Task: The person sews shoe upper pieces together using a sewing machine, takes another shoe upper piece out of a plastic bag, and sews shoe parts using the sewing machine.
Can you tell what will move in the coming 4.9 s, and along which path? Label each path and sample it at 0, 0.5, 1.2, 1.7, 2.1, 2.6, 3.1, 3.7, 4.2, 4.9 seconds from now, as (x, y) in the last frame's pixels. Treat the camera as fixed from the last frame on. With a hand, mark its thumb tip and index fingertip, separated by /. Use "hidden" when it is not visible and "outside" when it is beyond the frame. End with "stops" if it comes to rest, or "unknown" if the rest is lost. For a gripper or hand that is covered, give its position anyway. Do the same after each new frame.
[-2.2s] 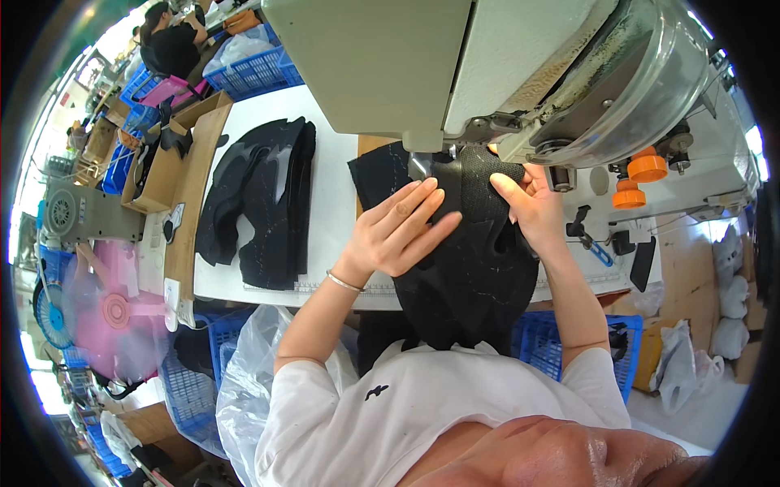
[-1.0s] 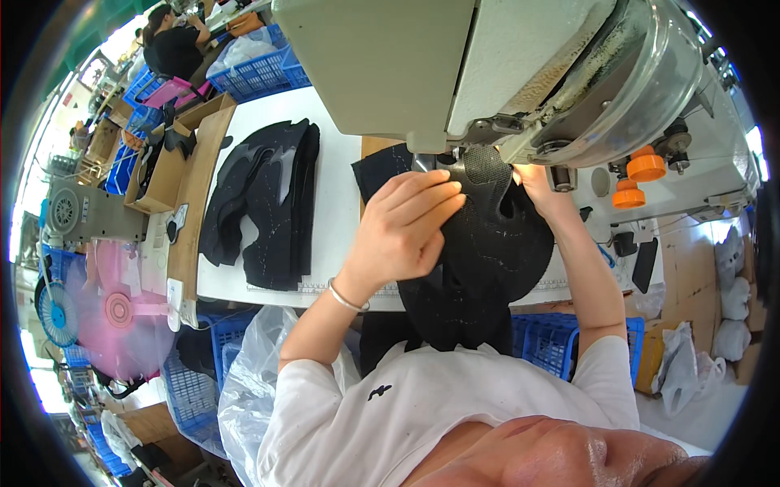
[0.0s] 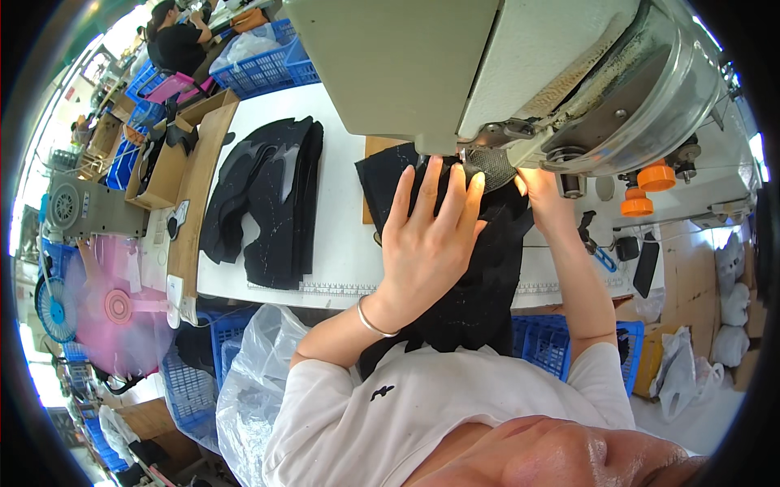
black shoe upper: (500, 189) (487, 176) (483, 182) (490, 191) (489, 178) (489, 178) (488, 174) (499, 170) (492, 185) (488, 199)
left hand: (472, 222)/(475, 181) (431, 198)/(451, 168) (437, 174)/(442, 156) (448, 213)/(465, 190) (447, 195)/(466, 174) (453, 199)/(471, 175) (466, 209)/(480, 190) (465, 200)/(485, 179) (456, 205)/(479, 190) (446, 210)/(459, 197)
right hand: (508, 167)/(519, 148) (506, 184)/(506, 175) (497, 181)/(504, 161) (492, 159)/(501, 155) (500, 150)/(505, 150) (508, 158)/(514, 139) (520, 164)/(520, 146) (522, 161)/(522, 145) (508, 187)/(507, 175) (480, 238)/(479, 227)

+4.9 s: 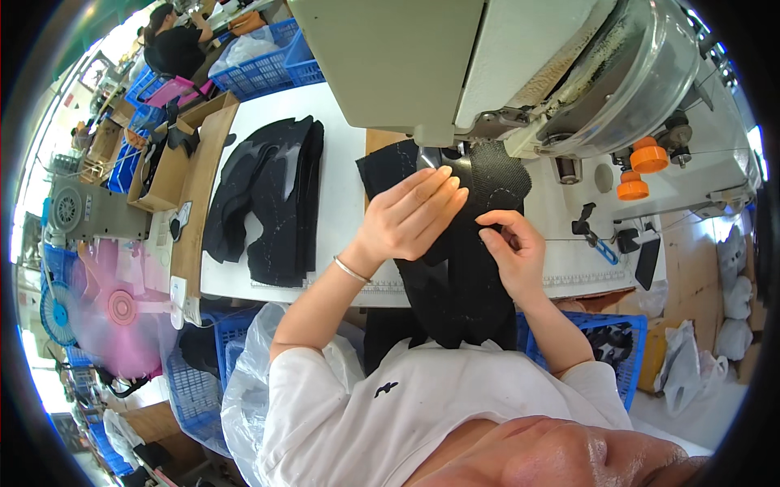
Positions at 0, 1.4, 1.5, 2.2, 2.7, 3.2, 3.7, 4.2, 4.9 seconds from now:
black shoe upper: (487, 192) (461, 203) (460, 205) (272, 193) stops
black shoe upper: (469, 266) (469, 266) (469, 266) (469, 266) (442, 238) (489, 239) (484, 234) (486, 228) (489, 225)
left hand: (446, 204)/(459, 191) (432, 113)/(433, 105) (409, 122)/(404, 111) (225, 161)/(213, 148) (392, 227)/(377, 183) (443, 204)/(462, 186) (445, 190)/(459, 174) (445, 199)/(461, 185) (445, 203)/(456, 193)
right hand: (481, 231)/(479, 220) (481, 174)/(474, 164) (498, 170)/(491, 157) (504, 240)/(501, 225) (508, 231)/(510, 207) (498, 188)/(494, 162) (499, 176)/(504, 173) (502, 171)/(509, 167) (500, 167)/(512, 168)

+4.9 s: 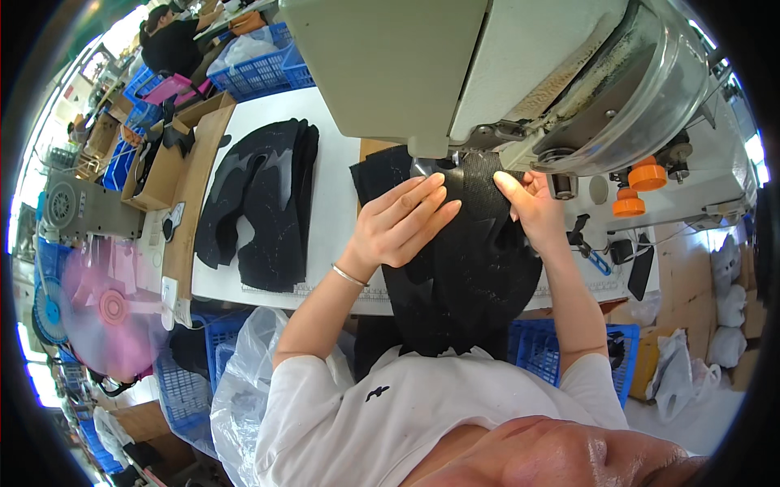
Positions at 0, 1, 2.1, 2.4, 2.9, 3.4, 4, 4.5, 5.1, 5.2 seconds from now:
black shoe upper: (481, 237) (499, 212) (480, 183) (474, 187) (477, 203) (484, 185) (484, 177) (488, 173) (483, 180) (483, 183)
left hand: (438, 212)/(449, 202) (490, 238)/(479, 189) (427, 184)/(444, 167) (431, 174)/(439, 158) (442, 226)/(457, 204) (440, 202)/(460, 180) (464, 215)/(475, 196) (459, 201)/(476, 181) (452, 200)/(468, 189) (449, 201)/(466, 191)
right hand: (494, 176)/(506, 178) (501, 172)/(507, 162) (491, 197)/(489, 183) (482, 190)/(490, 173) (490, 165)/(491, 155) (500, 164)/(503, 151) (497, 164)/(499, 157) (508, 163)/(512, 152) (498, 201)/(493, 184) (491, 207)/(488, 193)

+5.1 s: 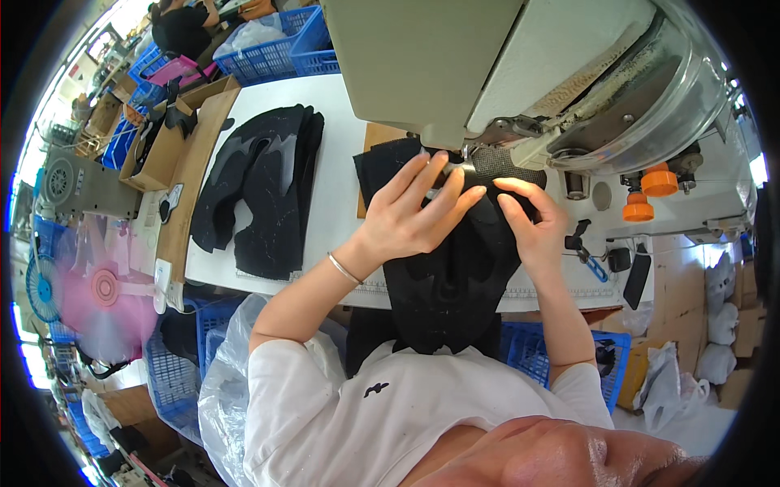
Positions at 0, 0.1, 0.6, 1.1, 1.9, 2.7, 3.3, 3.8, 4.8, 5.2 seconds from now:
black shoe upper: (490, 177) (490, 180) (487, 199) (466, 203) (461, 216) (266, 181) stops
black shoe upper: (453, 278) (453, 278) (453, 278) (453, 278) (453, 278) (453, 278) (478, 245) (479, 243) stops
left hand: (457, 195)/(474, 185) (453, 196)/(472, 187) (441, 201)/(456, 188) (430, 175)/(449, 160) (394, 127)/(393, 130) (312, 187)/(307, 164) (442, 206)/(421, 156) (444, 206)/(458, 190) (437, 210)/(451, 201) (439, 211)/(452, 198)
right hand: (502, 200)/(499, 183) (495, 205)/(493, 191) (476, 234)/(474, 222) (470, 205)/(467, 194) (500, 180)/(495, 166) (486, 244)/(485, 230) (486, 201)/(488, 169) (493, 186)/(494, 170) (499, 179)/(503, 177) (499, 173)/(501, 177)

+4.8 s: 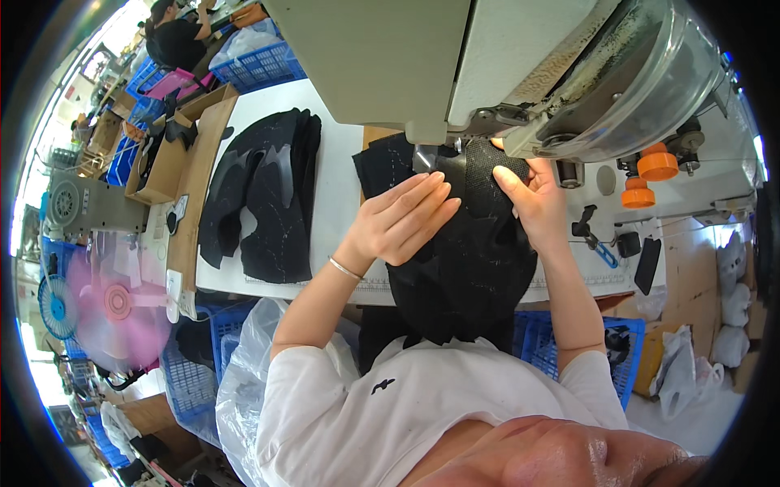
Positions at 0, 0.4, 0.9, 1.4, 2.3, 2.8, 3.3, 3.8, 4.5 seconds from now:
black shoe upper: (475, 231) (479, 232) (487, 223) (505, 208) (482, 172) (475, 181) (490, 185) (488, 174) (490, 165)
left hand: (436, 206)/(449, 196) (438, 207)/(450, 193) (435, 189)/(453, 172) (491, 232)/(484, 180) (434, 182)/(450, 160) (435, 169)/(438, 149) (443, 204)/(463, 185) (447, 192)/(463, 172) (468, 198)/(481, 182)
right hand: (497, 170)/(503, 168) (498, 165)/(500, 168) (504, 150)/(510, 138) (518, 144)/(520, 129) (504, 179)/(502, 170) (489, 184)/(495, 166) (499, 157)/(499, 144) (510, 153)/(511, 148) (513, 158)/(515, 143)

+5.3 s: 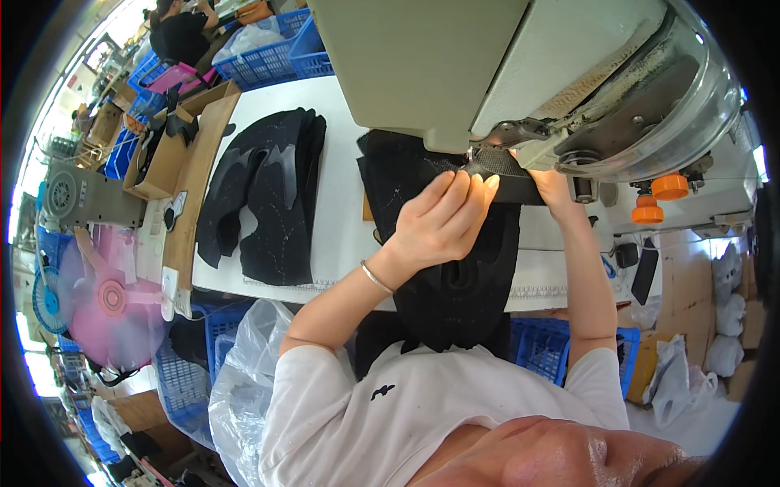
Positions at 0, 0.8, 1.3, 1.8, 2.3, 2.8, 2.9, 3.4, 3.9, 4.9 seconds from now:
black shoe upper: (502, 170) (497, 179) (487, 198) (464, 205) (462, 204) (209, 143) (235, 184) (275, 202) stops
left hand: (468, 196)/(491, 184) (458, 202)/(478, 189) (443, 202)/(460, 189) (432, 172)/(449, 159) (437, 114)/(438, 113) (139, 180)/(137, 156) (165, 165)/(164, 145) (199, 338)/(186, 224) unknown
right hand: (516, 160)/(525, 145) (500, 203)/(500, 188) (479, 233)/(478, 220) (476, 194)/(473, 183) (481, 183)/(477, 172) (525, 232)/(519, 226) (518, 240)/(512, 236) (501, 256)/(495, 255) (504, 260)/(497, 260) (513, 262)/(505, 263)

